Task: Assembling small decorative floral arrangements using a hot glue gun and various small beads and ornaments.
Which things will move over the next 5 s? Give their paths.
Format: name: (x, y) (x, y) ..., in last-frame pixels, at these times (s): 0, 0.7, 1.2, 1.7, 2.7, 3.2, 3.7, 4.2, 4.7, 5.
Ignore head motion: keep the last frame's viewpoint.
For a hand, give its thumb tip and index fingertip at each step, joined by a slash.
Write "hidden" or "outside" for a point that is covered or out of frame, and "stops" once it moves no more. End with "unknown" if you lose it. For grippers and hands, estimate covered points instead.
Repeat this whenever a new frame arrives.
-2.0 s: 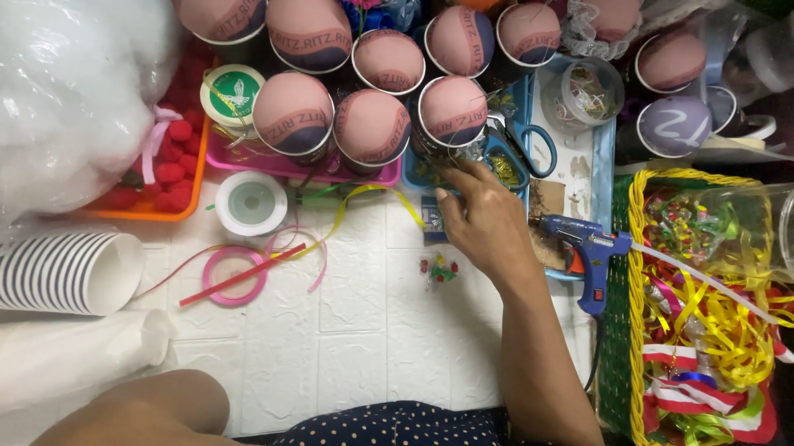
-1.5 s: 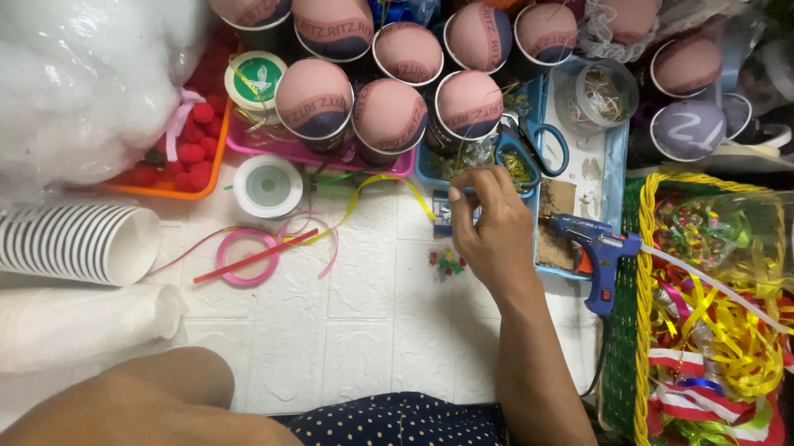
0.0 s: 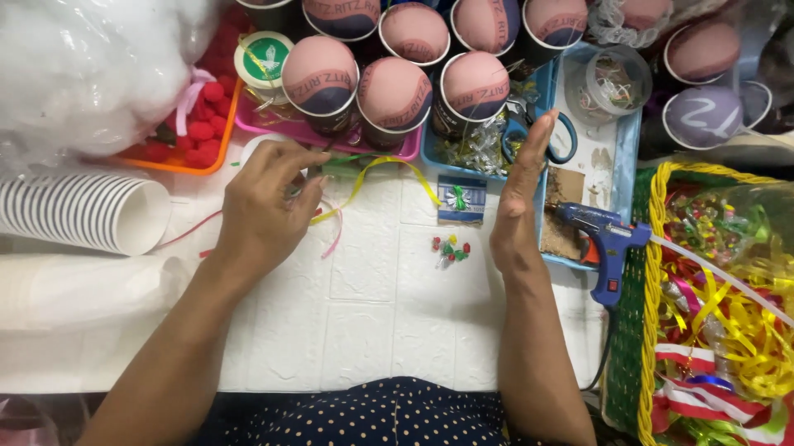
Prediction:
thin green ribbon: (345, 159) (345, 159) (344, 143) (315, 135) (340, 168) stops
small red bead: (435, 247) (435, 247) (435, 247) (435, 247) (435, 247) (435, 247) (416, 246) (409, 237) stops
left hand: (319, 174)/(326, 155) (311, 168)/(295, 142) (333, 162)/(327, 160) (330, 176)/(310, 150) (425, 174)/(426, 172) (436, 245)/(429, 236) (416, 241)/(416, 236) (400, 212)/(403, 208) (303, 213)/(308, 200) (341, 218)/(345, 222)
right hand: (522, 209)/(543, 117) (487, 221)/(525, 118) (490, 200)/(509, 149) (468, 185)/(459, 166) (613, 175)/(620, 157) (602, 175)/(601, 155) (590, 174)/(587, 155) (542, 177)/(535, 162) (513, 180)/(505, 169) (482, 187)/(470, 180)

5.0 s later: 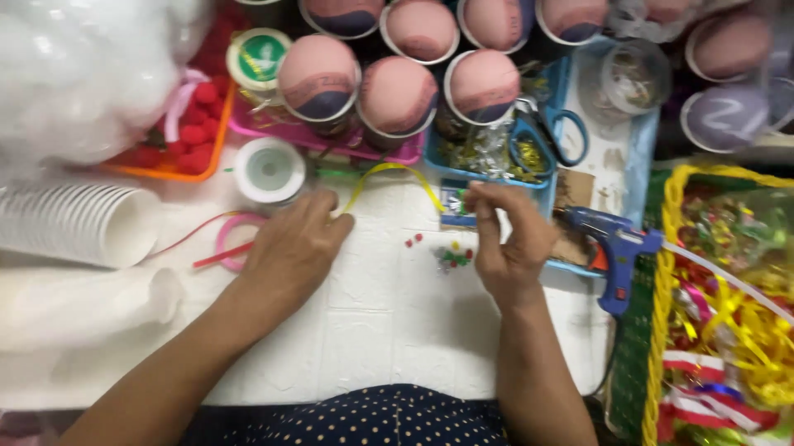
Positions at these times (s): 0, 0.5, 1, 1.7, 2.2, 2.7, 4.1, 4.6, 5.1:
pink ribbon roll: (236, 242) (220, 236) (218, 237) (231, 238) (230, 238) hidden hidden hidden (311, 235)
thin red ribbon: (223, 256) (223, 256) (223, 256) (223, 256) (223, 256) (223, 256) (365, 214) (358, 218) (352, 227)
left hand: (336, 224)/(341, 228) (340, 218)/(347, 215) (335, 219)/(341, 215) (344, 227)/(349, 223) (348, 221)/(354, 218) (352, 194)/(358, 192) (351, 177)/(364, 174) (337, 235)/(339, 208) (323, 260)/(319, 251)
right hand: (484, 198)/(471, 191) (662, 291)/(656, 278) (625, 295)/(626, 274) (625, 288)/(621, 282) (622, 290)/(621, 285) (641, 293)/(669, 272) (427, 209)/(422, 222) (446, 223)/(437, 236) (371, 209)/(361, 202)

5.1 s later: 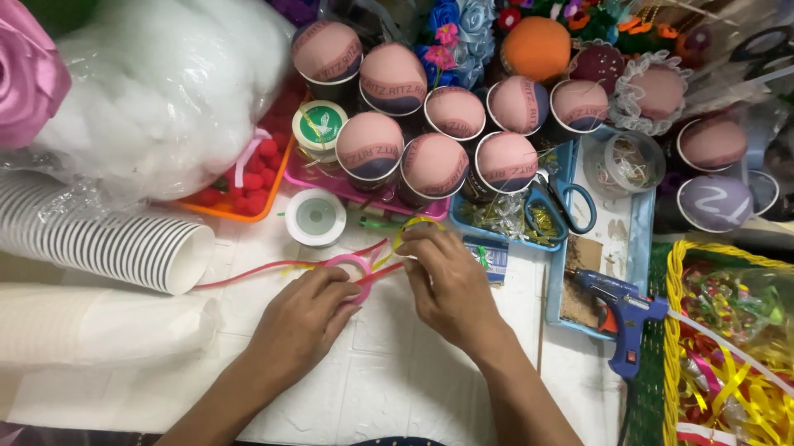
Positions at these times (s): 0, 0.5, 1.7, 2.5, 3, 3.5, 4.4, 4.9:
pink ribbon roll: (349, 278) (338, 280) (349, 311) (369, 312) stops
thin red ribbon: (378, 274) (324, 294) (371, 250) (463, 230) (457, 247) (425, 245) stops
thin yellow ribbon: (407, 224) (407, 224) (400, 233) (411, 222) (390, 205) (367, 186) stops
left hand: (357, 301)/(355, 293) (293, 277)/(294, 262) (347, 217)/(365, 208) (452, 241)/(458, 191) (467, 227)/(481, 176) (469, 219)/(491, 184) (475, 223)/(486, 162) (480, 229)/(481, 160)
right hand: (409, 258)/(401, 251) (358, 281)/(352, 258) (367, 293)/(371, 289) (501, 240)/(486, 234) (485, 235)/(482, 233) (490, 227)/(488, 239) (487, 228)/(479, 233) (508, 237)/(506, 246)

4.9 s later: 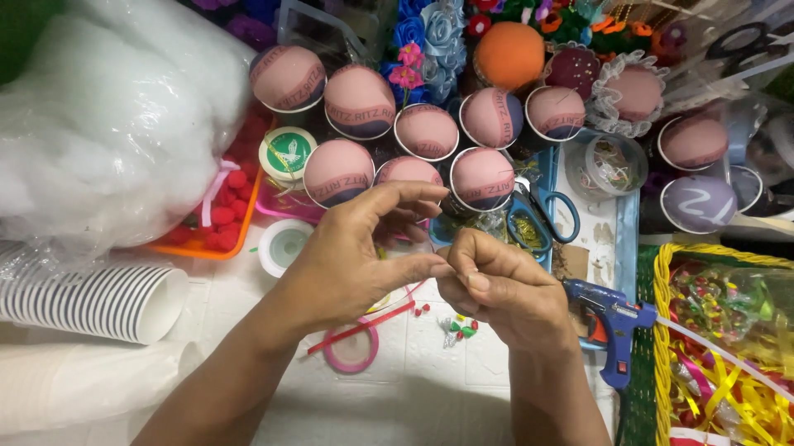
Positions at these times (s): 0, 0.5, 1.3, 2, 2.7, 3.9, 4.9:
left hand: (449, 269)/(447, 194) (439, 227)/(450, 228) (424, 242)/(453, 238) (433, 244)/(474, 232) (447, 238)/(484, 243) (448, 236)/(489, 241) (434, 227)/(486, 236)
right hand: (476, 281)/(477, 285) (469, 230)/(451, 234) (469, 235)/(460, 246) (493, 229)/(476, 244) (492, 236)/(487, 258) (494, 238)/(489, 254) (499, 233)/(484, 243)

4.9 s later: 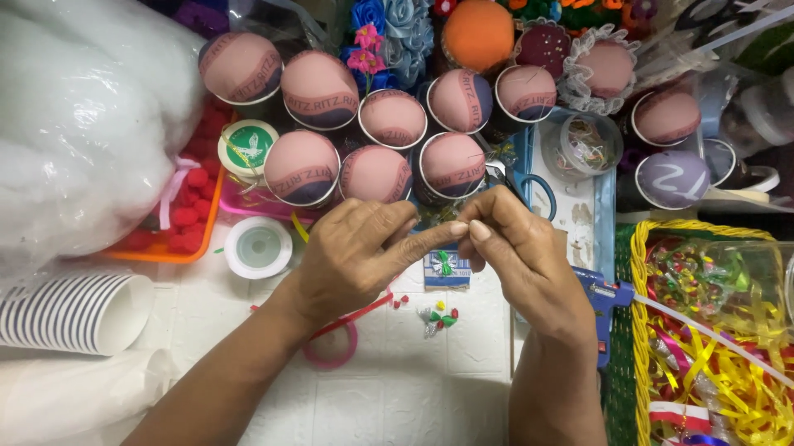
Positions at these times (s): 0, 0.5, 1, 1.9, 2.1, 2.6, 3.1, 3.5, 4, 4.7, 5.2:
left hand: (409, 219)/(462, 225) (408, 214)/(459, 218) (406, 219)/(448, 225) (427, 254)/(462, 253) (424, 243)/(456, 239) (411, 225)/(450, 229) (418, 228)/(434, 195) (421, 231)/(435, 200) (422, 231)/(437, 197) (417, 234)/(439, 188) (431, 245)/(430, 191)
right hand: (476, 222)/(461, 232) (461, 218)/(458, 232) (475, 214)/(464, 217) (477, 244)/(478, 263) (475, 239)/(478, 257) (497, 217)/(491, 231) (516, 228)/(515, 251) (480, 237)/(463, 233) (465, 230)/(464, 238) (490, 205)/(489, 220) (446, 245)/(441, 245)

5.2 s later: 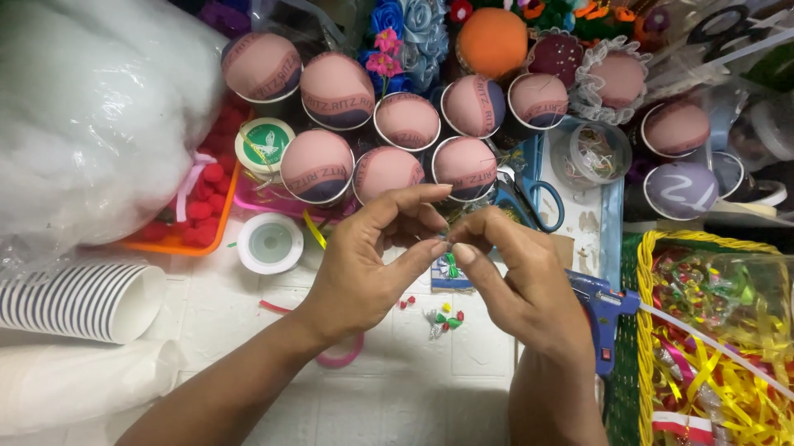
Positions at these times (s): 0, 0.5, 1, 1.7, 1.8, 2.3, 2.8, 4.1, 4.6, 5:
fine metallic thread: hidden hidden hidden hidden hidden hidden hidden hidden (474, 220) (486, 206)
left hand: (445, 244)/(445, 192) (435, 248)/(444, 189) (430, 230)/(440, 193) (483, 291)/(495, 250) (487, 296)/(498, 253) (418, 249)/(432, 256) (392, 287)/(386, 211) (448, 271)/(441, 234) (430, 281)/(422, 259) (344, 338)/(352, 317)
right hand: (460, 245)/(454, 246) (456, 246)/(454, 259) (469, 242)/(475, 258) (520, 275)/(500, 284) (514, 277)/(506, 296) (573, 295)/(557, 306) (647, 341)/(615, 326) (484, 319)/(467, 306) (453, 241)/(438, 244) (473, 211)/(466, 223)

